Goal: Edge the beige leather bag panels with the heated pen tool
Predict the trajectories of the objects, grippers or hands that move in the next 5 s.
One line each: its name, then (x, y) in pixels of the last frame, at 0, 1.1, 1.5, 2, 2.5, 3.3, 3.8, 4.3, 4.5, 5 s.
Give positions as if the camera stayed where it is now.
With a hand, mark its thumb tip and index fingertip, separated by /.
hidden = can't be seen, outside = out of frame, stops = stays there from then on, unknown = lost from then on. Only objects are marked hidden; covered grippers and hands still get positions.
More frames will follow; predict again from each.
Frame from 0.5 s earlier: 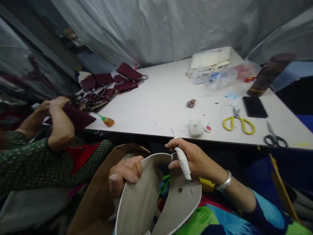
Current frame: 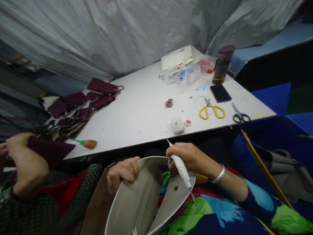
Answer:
white heated pen tool: (181, 170) (184, 164) (202, 149) (202, 126) (196, 125) (194, 125) (192, 127) (192, 130) (192, 129) (198, 122)
beige leather bag: (149, 196) (163, 190) (168, 174) (174, 162) (174, 161) (174, 164) (175, 166) (175, 165) (176, 163) (168, 159)
left hand: (109, 175)/(134, 182) (174, 163)/(175, 155) (168, 151)/(166, 154) (176, 140)/(174, 143) (178, 141)/(177, 144) (178, 143)/(177, 145) (179, 144)/(179, 147) (181, 147)/(180, 149) (181, 145)/(180, 148) (168, 137)/(167, 141)
right hand: (169, 165)/(169, 160) (172, 155)/(173, 155) (187, 143)/(185, 139) (186, 124)/(189, 125) (183, 124)/(185, 124) (183, 127)/(184, 132) (181, 130)/(184, 136) (181, 133)/(184, 138) (181, 131)/(184, 137) (186, 121)/(187, 124)

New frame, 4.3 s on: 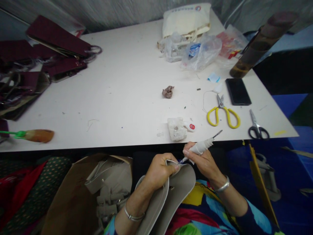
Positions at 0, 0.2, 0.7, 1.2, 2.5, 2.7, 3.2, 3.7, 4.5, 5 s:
white heated pen tool: (200, 148) (201, 146) (213, 139) (206, 142) (187, 145) (189, 167) (181, 177) (193, 196) (187, 206) (183, 194)
beige leather bag: (169, 196) (170, 194) (160, 189) (156, 190) (157, 200) (153, 208) (156, 226) outside outside outside
left hand: (180, 167)/(177, 168) (180, 165)/(176, 166) (163, 152)/(159, 152) (160, 151)/(156, 151) (160, 158)/(157, 158) (158, 160)/(154, 159) (156, 170)/(152, 167) (164, 185)/(159, 183) (167, 191)/(161, 183) (91, 220)/(95, 209)
right hand: (183, 150)/(186, 157) (184, 146)/(186, 154) (195, 133)/(193, 135) (188, 135)/(187, 137) (169, 147)/(169, 150) (164, 168)/(164, 166) (162, 173)/(159, 168) (161, 193)/(167, 188) (169, 191)/(166, 195) (170, 184)/(168, 187)

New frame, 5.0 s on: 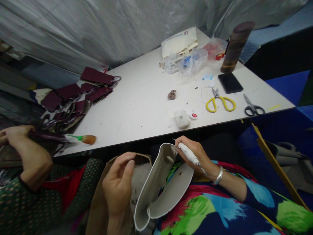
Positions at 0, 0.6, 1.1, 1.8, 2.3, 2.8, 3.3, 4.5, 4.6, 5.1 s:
white heated pen tool: (189, 154) (186, 153) (190, 149) (210, 160) (172, 156) (171, 151) (170, 144) (173, 141) (173, 142) (216, 121)
beige leather bag: (162, 185) (156, 171) (158, 164) (133, 209) (154, 196) (151, 187) (152, 181) (156, 184) (156, 184) (123, 180)
left hand: (133, 162)/(134, 158) (154, 190)/(155, 189) (155, 188)/(156, 187) (98, 183)/(95, 193) (160, 161)/(149, 171) (159, 154)/(147, 161) (160, 146)/(161, 136) (166, 141)/(162, 141) (164, 141)/(161, 142) (124, 143)/(123, 144)
right hand: (179, 150)/(177, 150) (177, 150)/(175, 149) (180, 146)/(180, 147) (183, 149)/(178, 142) (166, 152)/(158, 149) (161, 146)/(160, 145) (161, 139)/(160, 137) (160, 138)/(165, 133) (159, 140)/(164, 136) (199, 115)/(194, 119)

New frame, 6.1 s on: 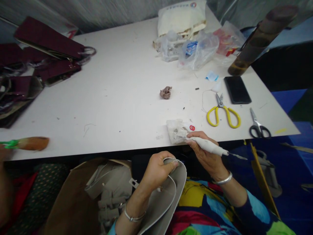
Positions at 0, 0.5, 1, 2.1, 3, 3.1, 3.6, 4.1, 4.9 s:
white heated pen tool: (209, 146) (217, 149) (206, 151) (217, 149) (206, 148) (196, 150) (190, 152) (191, 163) (197, 181)
beige leather bag: (164, 198) (161, 204) (163, 209) (158, 201) (151, 212) (152, 212) (152, 213) (152, 214) (156, 221)
left hand: (178, 163)/(176, 164) (176, 164)/(175, 164) (180, 168)/(178, 168) (169, 162)/(167, 162) (165, 166)/(161, 164) (165, 167)/(162, 165) (166, 167)/(164, 165) (166, 165)/(162, 163) (165, 170)/(163, 170)
right hand: (188, 140)/(187, 139) (192, 140)/(190, 140) (188, 153)/(187, 158) (194, 139)/(193, 141) (185, 148)/(184, 151) (179, 153)/(178, 157) (172, 156)/(173, 159) (170, 166)/(172, 167) (177, 172)/(172, 166)

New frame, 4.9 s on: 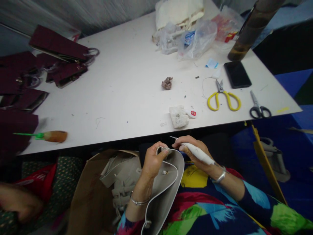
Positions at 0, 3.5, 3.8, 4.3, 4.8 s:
white heated pen tool: (198, 153) hidden (139, 137) (132, 142) (133, 142)
left hand: (169, 150)/(167, 151) (133, 169)/(139, 165) (127, 179)/(131, 178) (135, 177)/(137, 178) (139, 168)/(140, 170)

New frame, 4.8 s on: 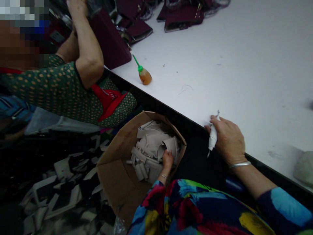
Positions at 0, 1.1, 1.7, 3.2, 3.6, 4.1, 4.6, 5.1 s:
white heated pen tool: (213, 136) hidden hidden hidden outside outside outside outside
beige leather bag: (169, 149) hidden hidden outside outside (289, 234) outside outside

